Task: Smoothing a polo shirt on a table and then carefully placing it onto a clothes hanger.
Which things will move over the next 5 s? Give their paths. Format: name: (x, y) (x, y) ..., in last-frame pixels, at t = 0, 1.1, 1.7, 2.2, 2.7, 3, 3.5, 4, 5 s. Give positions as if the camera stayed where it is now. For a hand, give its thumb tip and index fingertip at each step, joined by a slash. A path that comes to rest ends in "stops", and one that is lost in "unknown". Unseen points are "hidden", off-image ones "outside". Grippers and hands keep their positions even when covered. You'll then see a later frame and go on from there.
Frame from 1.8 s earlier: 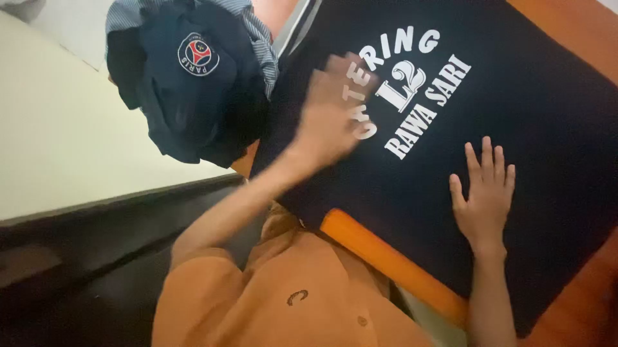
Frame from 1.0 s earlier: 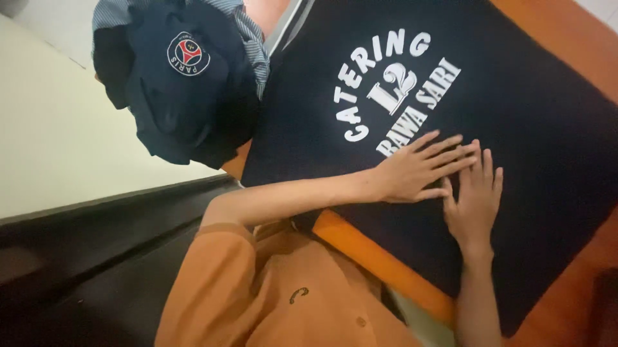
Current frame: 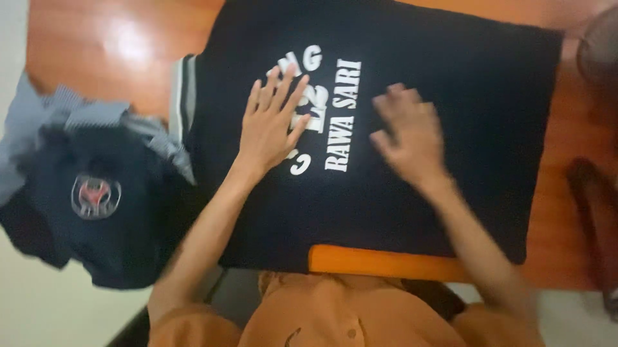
left hand: (309, 116)/(305, 78) (312, 111)/(311, 74) (316, 110)/(315, 74) (316, 109)/(315, 74) (317, 106)/(314, 72) (315, 107)/(313, 72) (316, 107)/(313, 72) (314, 108)/(313, 71) (309, 104)/(313, 72)
right hand: (377, 136)/(379, 98) (366, 111)/(373, 73) (359, 170)/(372, 132) (490, 157)/(528, 129) (518, 177)/(548, 152) (386, 194)/(390, 161) (374, 153)/(389, 117) (514, 56)/(545, 30) (345, 138)/(348, 104)

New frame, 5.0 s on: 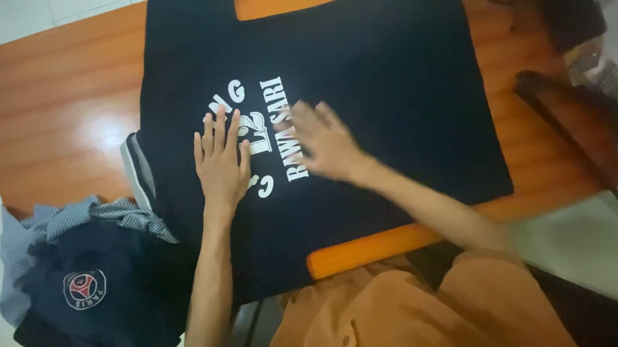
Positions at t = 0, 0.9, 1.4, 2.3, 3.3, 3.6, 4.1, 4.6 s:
left hand: (246, 140)/(238, 111) (247, 140)/(237, 111) (250, 141)/(238, 112) (246, 143)/(235, 113) (348, 301)/(372, 279) (380, 312)/(403, 306) (395, 244)/(426, 258) (289, 140)/(284, 134)
right hand: (293, 157)/(285, 126) (393, 14)/outside (395, 12)/outside (392, 57)/(397, 26) (388, 105)/(387, 76) (388, 108)/(389, 79) (392, 107)/(392, 77) (346, 117)/(344, 89)

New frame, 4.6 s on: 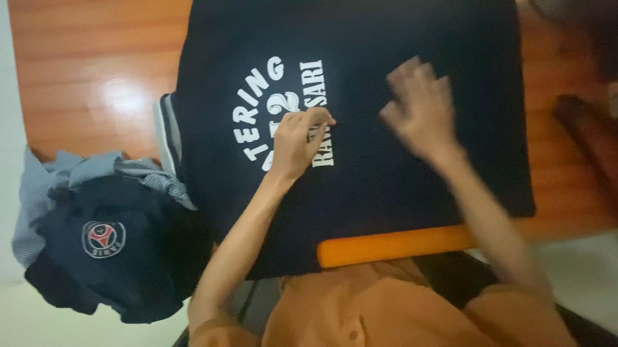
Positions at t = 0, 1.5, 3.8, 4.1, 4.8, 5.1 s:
left hand: (328, 122)/(326, 116) (377, 190)/(380, 152) (343, 131)/(338, 96) (345, 130)/(338, 92) stops
right hand: (386, 109)/(390, 81) (430, 154)/(439, 120) unknown

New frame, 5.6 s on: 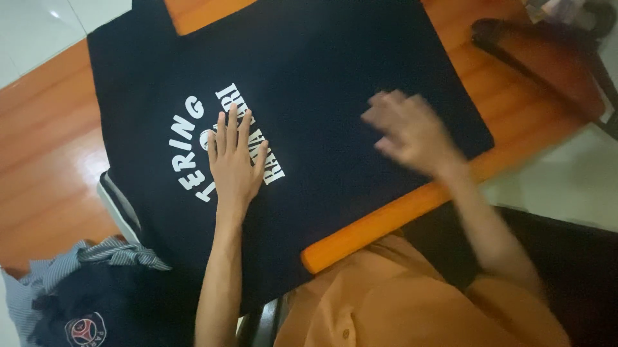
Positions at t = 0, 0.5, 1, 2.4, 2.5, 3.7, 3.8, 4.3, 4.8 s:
left hand: (267, 140)/(249, 111) (268, 143)/(251, 112) (260, 140)/(247, 113) (225, 137)/(198, 121) (239, 126)/(210, 108) (290, 97)/(273, 69) (275, 98)/(261, 71) (298, 74)/(276, 44) (200, 90)/(170, 71)
right hand: (379, 145)/(368, 117) (312, 207)/(293, 181) (310, 149)/(304, 116) (327, 45)/(327, 5) (310, 56)/(305, 19) (300, 66)/(290, 36) (300, 65)/(290, 35) (302, 66)/(290, 36) (307, 68)/(298, 40)

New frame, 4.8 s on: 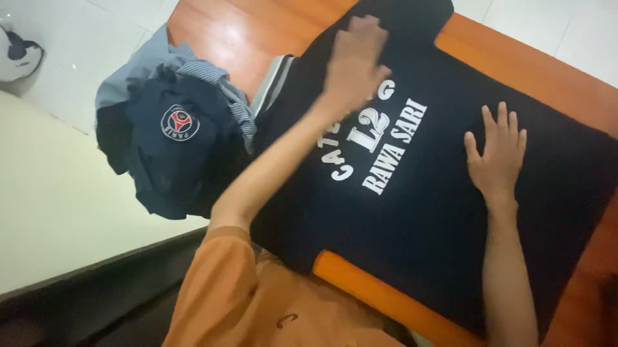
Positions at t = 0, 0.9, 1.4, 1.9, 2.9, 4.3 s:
left hand: (384, 69)/(386, 36) (452, 142)/(470, 114) (352, 58)/(350, 27) (358, 65)/(355, 58) (408, 80)/(414, 47) (419, 85)/(428, 61)
right hand: (469, 136)/(486, 110) (469, 133)/(485, 106) (466, 131)/(482, 105) (467, 128)/(482, 100) (476, 107)/(513, 84) (361, 193)/(375, 162)

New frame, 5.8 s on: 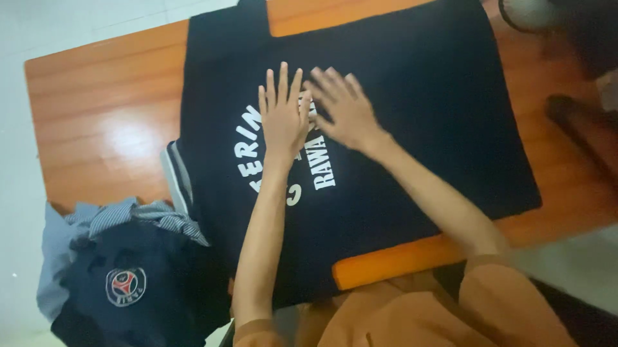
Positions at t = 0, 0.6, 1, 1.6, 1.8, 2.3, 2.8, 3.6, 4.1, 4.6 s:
left hand: (311, 96)/(300, 71) (308, 93)/(298, 67) (309, 94)/(298, 68) (313, 94)/(301, 66) (311, 95)/(300, 71) (312, 95)/(308, 78) (314, 96)/(310, 75) (313, 96)/(309, 75) (312, 103)/(309, 81) (313, 105)/(308, 84)
right hand: (312, 117)/(306, 83) (317, 98)/(316, 65) (413, 39)/(433, 15) (460, 88)/(476, 61) (345, 137)/(345, 103) (444, 67)/(463, 40) (441, 142)/(444, 113) (467, 106)/(488, 80) (350, 157)/(345, 126) (320, 153)/(320, 116)

